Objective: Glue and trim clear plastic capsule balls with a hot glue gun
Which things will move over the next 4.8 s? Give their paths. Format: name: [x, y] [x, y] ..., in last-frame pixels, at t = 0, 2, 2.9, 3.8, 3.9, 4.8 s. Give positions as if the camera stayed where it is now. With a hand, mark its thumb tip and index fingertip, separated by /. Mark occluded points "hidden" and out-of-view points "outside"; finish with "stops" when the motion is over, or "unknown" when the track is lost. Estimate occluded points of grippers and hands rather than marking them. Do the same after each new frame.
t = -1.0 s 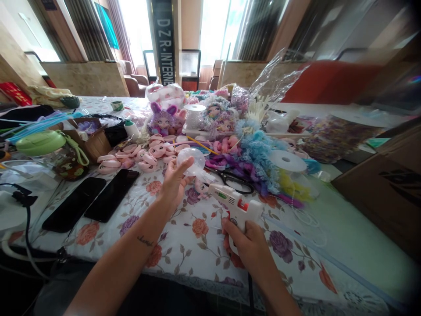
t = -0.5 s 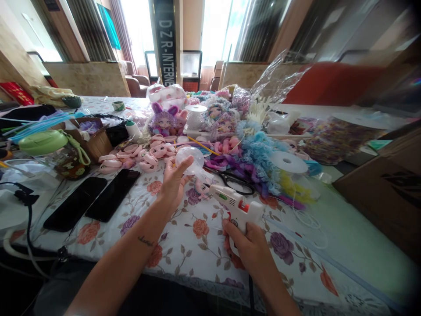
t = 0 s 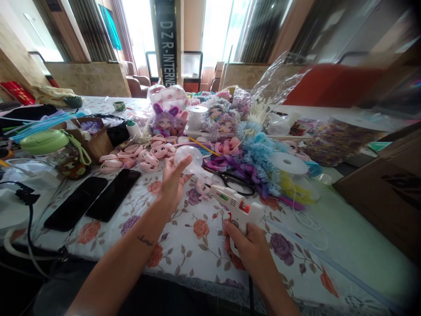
white hot glue gun: [239, 208] [385, 209] stops
clear plastic capsule ball with white strip: [188, 161] [206, 175] [206, 178] [212, 179] stops
left hand: [191, 155]/[181, 156] [204, 165]/[207, 168] [206, 166]/[208, 171] [214, 170]/[210, 169] [216, 170]/[210, 169] [221, 174]/[211, 171]

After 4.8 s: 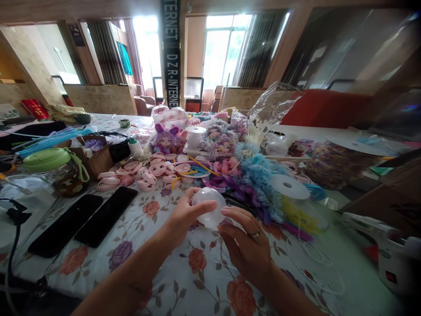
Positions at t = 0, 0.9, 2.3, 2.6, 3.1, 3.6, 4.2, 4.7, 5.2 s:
clear plastic capsule ball with white strip: [209, 206] [208, 211] [216, 211] stops
left hand: [217, 200]/[208, 194] [217, 199]/[209, 200] [227, 226]/[215, 193] [227, 225]/[217, 193] [225, 220]/[219, 193] [219, 218]/[216, 193] stops
right hand: [227, 226]/[220, 230] [219, 225]/[218, 228] [232, 209]/[236, 213] [234, 209]/[237, 214] [235, 208]/[237, 213] [232, 208]/[234, 214] [234, 210]/[236, 216] stops

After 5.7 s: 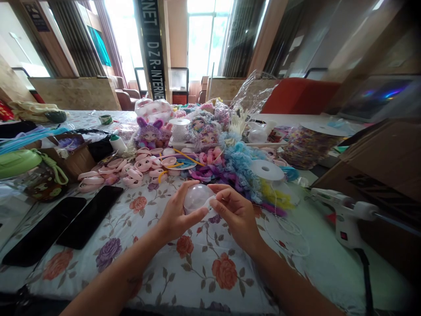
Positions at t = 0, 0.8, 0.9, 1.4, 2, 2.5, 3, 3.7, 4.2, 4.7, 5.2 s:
left hand: [207, 206]/[200, 184] [203, 208]/[201, 184] [203, 208]/[201, 184] [207, 206]/[201, 185] [203, 209]/[200, 185] [205, 208]/[202, 186] [207, 208]/[204, 186] [206, 208]/[205, 182] [206, 204]/[207, 184] [202, 212]/[205, 186] [195, 215]/[204, 188]
right hand: [212, 198]/[216, 204] [210, 203]/[215, 208] [210, 203]/[215, 209] [209, 203]/[216, 209] [208, 206]/[204, 184] [209, 204]/[206, 186] [211, 201]/[207, 188] [215, 195]/[210, 190] [213, 196]/[214, 195] [211, 197]/[213, 196] [207, 202]/[209, 197]

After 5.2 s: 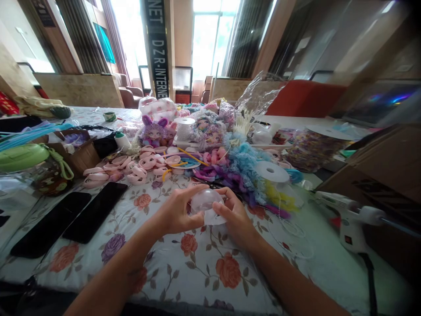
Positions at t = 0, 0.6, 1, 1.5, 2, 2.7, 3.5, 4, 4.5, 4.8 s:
clear plastic capsule ball with white strip: [207, 205] [211, 200] [211, 201] [209, 202] [206, 203] [208, 201] [210, 199] [209, 199] [211, 200] [208, 193]
left hand: [200, 214]/[209, 188] [207, 200]/[210, 181] [214, 208]/[212, 182] [217, 210]/[209, 182] [216, 205]/[210, 183] [209, 196]/[210, 185] [212, 204]/[209, 182] [214, 209]/[209, 181] [214, 204]/[211, 183] [198, 183]/[203, 174]
right hand: [213, 201]/[214, 196] [222, 194]/[219, 192] [220, 197]/[219, 191] [221, 196]/[216, 193] [217, 198]/[213, 191] [221, 192]/[215, 196] [225, 189]/[218, 196] [225, 189]/[217, 196] [227, 183]/[207, 188] [211, 203]/[213, 186]

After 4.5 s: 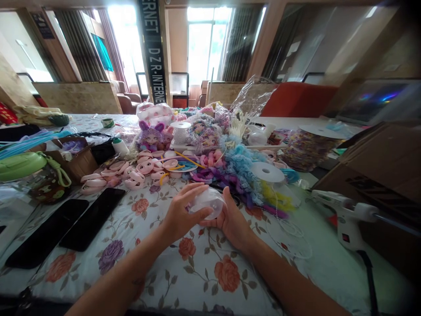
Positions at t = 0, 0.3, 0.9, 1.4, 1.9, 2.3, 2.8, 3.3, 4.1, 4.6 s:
clear plastic capsule ball with white strip: [207, 203] [205, 196] [208, 199] [210, 197] [211, 200] [209, 202] [215, 191] [212, 193] [208, 195] [207, 195]
left hand: [211, 206]/[207, 185] [193, 185]/[199, 177] [197, 192]/[203, 178] [204, 198]/[204, 178] [196, 195]/[207, 190] [189, 193]/[196, 196] [185, 180]/[185, 186] [195, 195]/[195, 199] [200, 197]/[198, 211] [201, 203]/[202, 212]
right hand: [222, 185]/[203, 191] [207, 205]/[209, 189] [210, 210]/[213, 185] [213, 206]/[211, 181] [205, 206]/[214, 188] [204, 207]/[208, 187] [215, 201]/[216, 179] [210, 204]/[215, 179] [215, 205]/[205, 186] [213, 200]/[202, 189]

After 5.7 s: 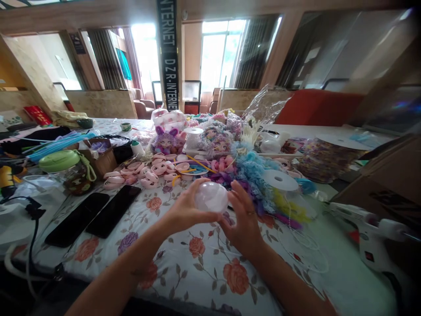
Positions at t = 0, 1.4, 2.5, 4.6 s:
white hot glue gun: [370, 230] [370, 230] [370, 230] [252, 247]
clear plastic capsule ball with white strip: [211, 199] [194, 190] [202, 201] [190, 181]
left hand: [219, 214]/[211, 181] [183, 177]/[202, 188] [192, 183]/[209, 189] [184, 182]/[192, 172]
right hand: [220, 208]/[226, 192] [198, 208]/[200, 217] [216, 201]/[218, 210] [227, 260]/[230, 267]

